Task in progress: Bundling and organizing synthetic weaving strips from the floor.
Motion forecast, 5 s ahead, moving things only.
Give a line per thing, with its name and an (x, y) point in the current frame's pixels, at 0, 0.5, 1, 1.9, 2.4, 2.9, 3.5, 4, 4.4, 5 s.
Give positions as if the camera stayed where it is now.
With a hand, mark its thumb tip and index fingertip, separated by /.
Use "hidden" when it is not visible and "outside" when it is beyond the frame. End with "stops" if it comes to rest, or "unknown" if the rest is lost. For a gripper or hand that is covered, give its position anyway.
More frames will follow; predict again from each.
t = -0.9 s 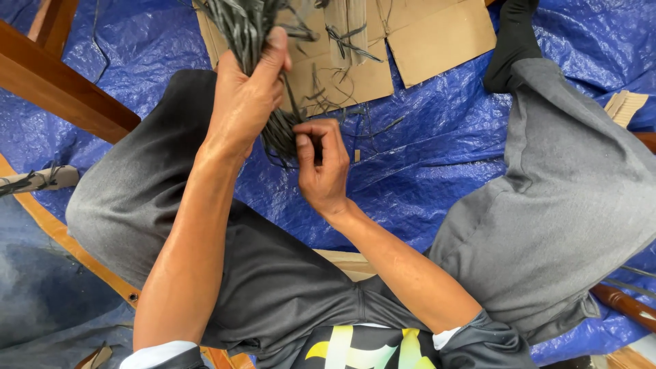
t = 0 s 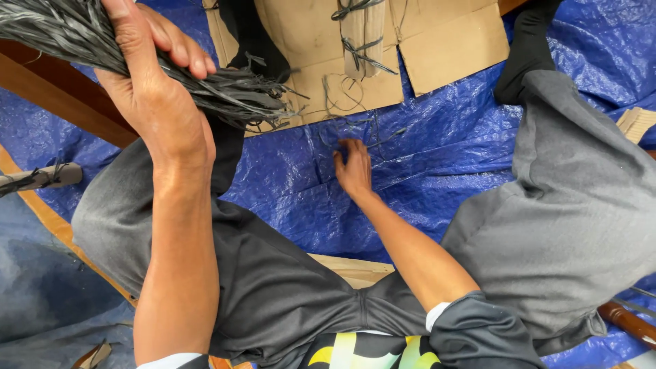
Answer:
bundle of dark gray weaving strips: (138, 59) (234, 60) (305, 64) (350, 106) (319, 100) (293, 95) (317, 108) (321, 113) (318, 113) (308, 98)
single gray weaving strip: (343, 141) (353, 89) (415, 24) hidden hidden hidden hidden hidden hidden hidden
left hand: (120, 12)/(170, 62) (267, 35)/(271, 38) (336, 79)/(333, 72) (383, 133)/(378, 126) (357, 88)/(362, 95) (319, 54)/(330, 66) (339, 64)/(338, 102) (336, 60)/(337, 100) (331, 61)/(334, 96) (312, 54)/(321, 85)
right hand: (338, 152)/(342, 142) (363, 105)/(362, 101) (430, 60)/(449, 35) (395, 93)/(395, 89) (361, 106)/(357, 92) (437, 79)/(411, 88) (344, 135)/(335, 131) (317, 167)/(326, 163) (322, 159)/(323, 161) (362, 110)/(355, 112)

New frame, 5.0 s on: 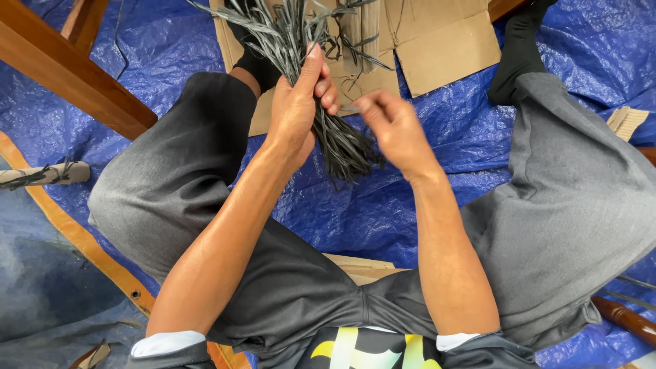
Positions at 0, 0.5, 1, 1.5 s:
bundle of dark gray weaving strips: (311, 90) (333, 94) (268, 63) (269, 62)
left hand: (315, 46)/(323, 78) (359, 74)/(364, 92) (272, 30)/(291, 51) (277, 33)/(295, 54)
right hand: (362, 104)/(355, 107) (361, 81)/(370, 81) (314, 134)/(332, 135) (311, 130)/(331, 115)

